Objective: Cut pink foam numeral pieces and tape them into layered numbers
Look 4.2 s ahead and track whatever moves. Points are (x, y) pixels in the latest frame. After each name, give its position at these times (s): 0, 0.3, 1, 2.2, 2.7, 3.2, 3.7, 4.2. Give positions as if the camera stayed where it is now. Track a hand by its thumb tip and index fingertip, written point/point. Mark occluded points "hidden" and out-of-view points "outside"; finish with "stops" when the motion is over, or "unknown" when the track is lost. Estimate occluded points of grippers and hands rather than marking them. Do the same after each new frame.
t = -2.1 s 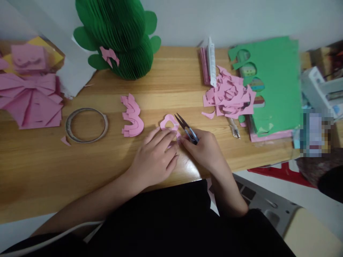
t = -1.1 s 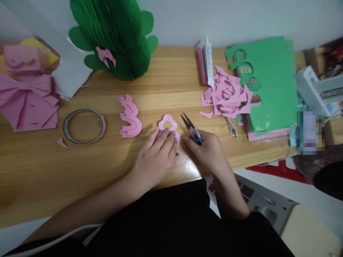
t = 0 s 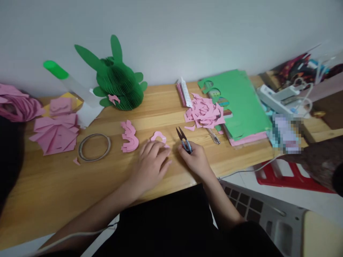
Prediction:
blue-handled thread snips: (184, 141) (184, 141) (187, 143) (184, 194) (192, 190) (190, 201) (189, 207) (189, 210)
thin tape roll: (95, 147) (95, 147) (96, 147) (167, 206) (160, 225) (167, 244) (168, 248) outside
pink figure-eight cutout: (159, 138) (160, 146) stops
left hand: (169, 158)/(170, 152) (149, 149)/(153, 143) (100, 158)/(98, 153) (170, 222)/(169, 189) (168, 233)/(164, 192) (176, 250)/(177, 199) (177, 256)/(180, 199) outside/(182, 207)
right hand: (179, 147)/(184, 154) (179, 146)/(183, 153) (180, 147)/(184, 155) (167, 211)/(165, 206) (197, 199)/(191, 197) (191, 212)/(202, 215) (193, 218)/(207, 223) (194, 223)/(208, 226)

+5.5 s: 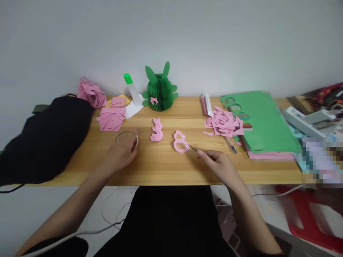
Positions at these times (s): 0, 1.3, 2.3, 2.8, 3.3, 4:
blue-handled thread snips: (195, 149) (193, 139) (193, 141) (202, 130) (209, 130) (211, 132)
pink figure-eight cutout: (181, 141) (184, 140) (184, 139) (186, 137) stops
small white tape piece: hidden hidden hidden (188, 133) (194, 136) (195, 135)
left hand: (135, 146)/(140, 132) (179, 145)/(185, 130) (183, 149)/(184, 132) (180, 138)/(187, 133) (187, 137)/(191, 134) (192, 136)/(194, 139)
right hand: (197, 152)/(199, 162) (190, 146)/(184, 145) (187, 148)/(187, 145) (191, 134)/(191, 140) (194, 135)/(195, 140) (196, 138)/(195, 139)

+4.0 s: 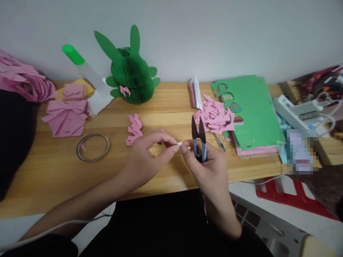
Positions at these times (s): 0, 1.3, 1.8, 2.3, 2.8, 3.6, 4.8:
blue-handled thread snips: (199, 140) (181, 148) (181, 150) (180, 151) (180, 153) (190, 168) (191, 170)
small white tape piece: (180, 144) (174, 138) (173, 139) (173, 142) (172, 144) (184, 135) (179, 128)
left hand: (176, 145)/(177, 151) (174, 141)/(171, 142) (173, 143)/(170, 144) (175, 143)/(169, 146) (176, 144)/(169, 149) (170, 153)/(183, 136) (171, 152)/(180, 133)
right hand: (181, 148)/(179, 149) (189, 148)/(178, 167) (187, 148)/(180, 170) (186, 150)/(180, 173) (185, 152)/(179, 174) (188, 172)/(192, 182) (190, 172)/(203, 186)

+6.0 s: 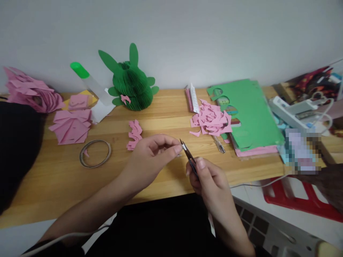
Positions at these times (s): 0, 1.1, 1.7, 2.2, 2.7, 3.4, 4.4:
blue-handled thread snips: (190, 158) (189, 156) (188, 156) (186, 163) (191, 170) (190, 173) (195, 177)
small white tape piece: (183, 147) (179, 151) (178, 152) hidden hidden hidden hidden
tiny white tape sliver: hidden hidden hidden (180, 155) (177, 160) (179, 163) hidden
left hand: (183, 148)/(181, 151) (182, 146)/(182, 154) (181, 149)/(180, 156) (164, 142)/(164, 138) (159, 159)/(192, 151) (165, 163)/(196, 156) (170, 168)/(208, 161)
right hand: (197, 158)/(188, 178) (193, 155)/(193, 178) (192, 157)/(193, 180) (190, 170)/(197, 185) (188, 174)/(197, 180) (188, 174)/(197, 177) (189, 179)/(194, 177)

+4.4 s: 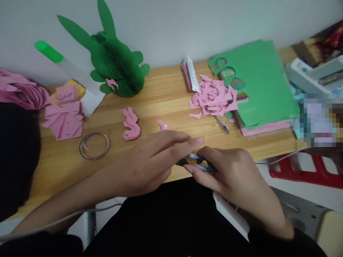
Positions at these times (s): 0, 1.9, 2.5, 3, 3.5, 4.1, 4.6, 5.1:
blue-handled thread snips: (195, 161) (190, 168) (199, 138) (200, 131) stops
small white tape piece: hidden hidden hidden (98, 123) (118, 120) (126, 116) (131, 120) (148, 121)
tiny white tape sliver: hidden hidden hidden (168, 149) (176, 150) (176, 149) (174, 145) (174, 124)
right hand: (187, 164)/(195, 162) (187, 172)/(194, 163) (196, 140)/(205, 142) (188, 143)/(187, 139) (177, 152)/(178, 148) (180, 151)/(178, 147) (179, 150)/(175, 147) (175, 124)/(177, 128)

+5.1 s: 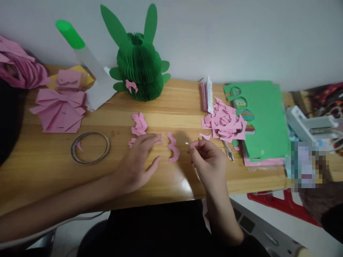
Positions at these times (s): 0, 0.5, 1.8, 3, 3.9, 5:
pink figure-eight cutout: (173, 147) (172, 146) (172, 147) (168, 133) (175, 155) (174, 150)
small white tape piece: (162, 135) (168, 129) hidden hidden (167, 127) (166, 128)
tiny white tape sliver: (188, 143) (174, 134) (171, 133) hidden hidden hidden
left hand: (159, 155)/(167, 137) (174, 156)/(167, 126) (172, 153)/(166, 126) (168, 155)/(168, 127) (170, 159)/(169, 129) (170, 162)/(169, 131)
right hand: (189, 145)/(189, 148) (175, 134)/(178, 138) (170, 135)/(170, 140) (174, 146)/(168, 136) (182, 140)/(179, 139) (178, 142)/(173, 140)

